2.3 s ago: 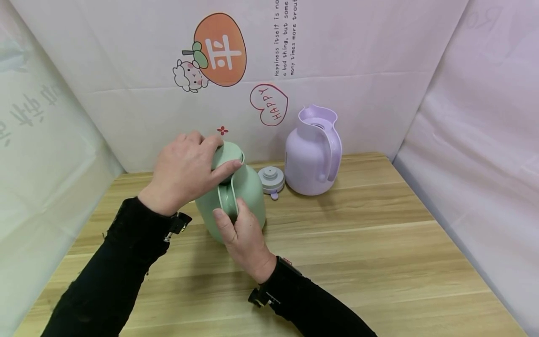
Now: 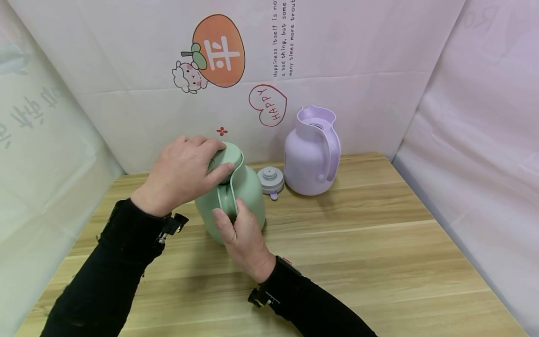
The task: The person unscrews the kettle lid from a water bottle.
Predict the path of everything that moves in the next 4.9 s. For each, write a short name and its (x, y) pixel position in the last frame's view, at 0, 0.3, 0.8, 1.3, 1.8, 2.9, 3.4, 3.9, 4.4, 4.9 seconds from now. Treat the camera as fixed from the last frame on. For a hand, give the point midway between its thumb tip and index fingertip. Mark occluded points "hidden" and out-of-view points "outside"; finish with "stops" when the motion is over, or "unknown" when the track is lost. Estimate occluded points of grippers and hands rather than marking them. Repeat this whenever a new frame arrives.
left hand: (231, 158) (230, 158) (230, 159) (230, 160) (230, 162) (227, 159) (219, 152) (223, 156) (226, 157) (228, 157)

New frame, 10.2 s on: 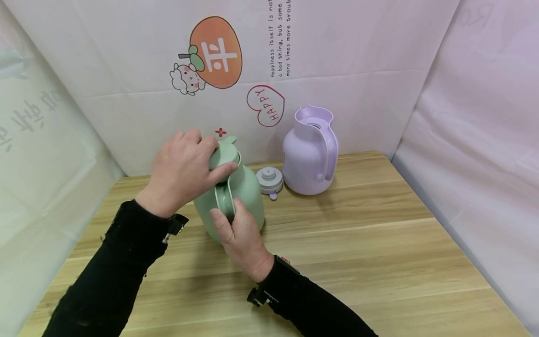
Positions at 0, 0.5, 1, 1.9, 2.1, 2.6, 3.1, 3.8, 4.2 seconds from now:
left hand: (225, 164) (225, 164) (227, 160) (226, 158) (228, 158) (231, 157) (233, 155) (235, 151) (236, 148)

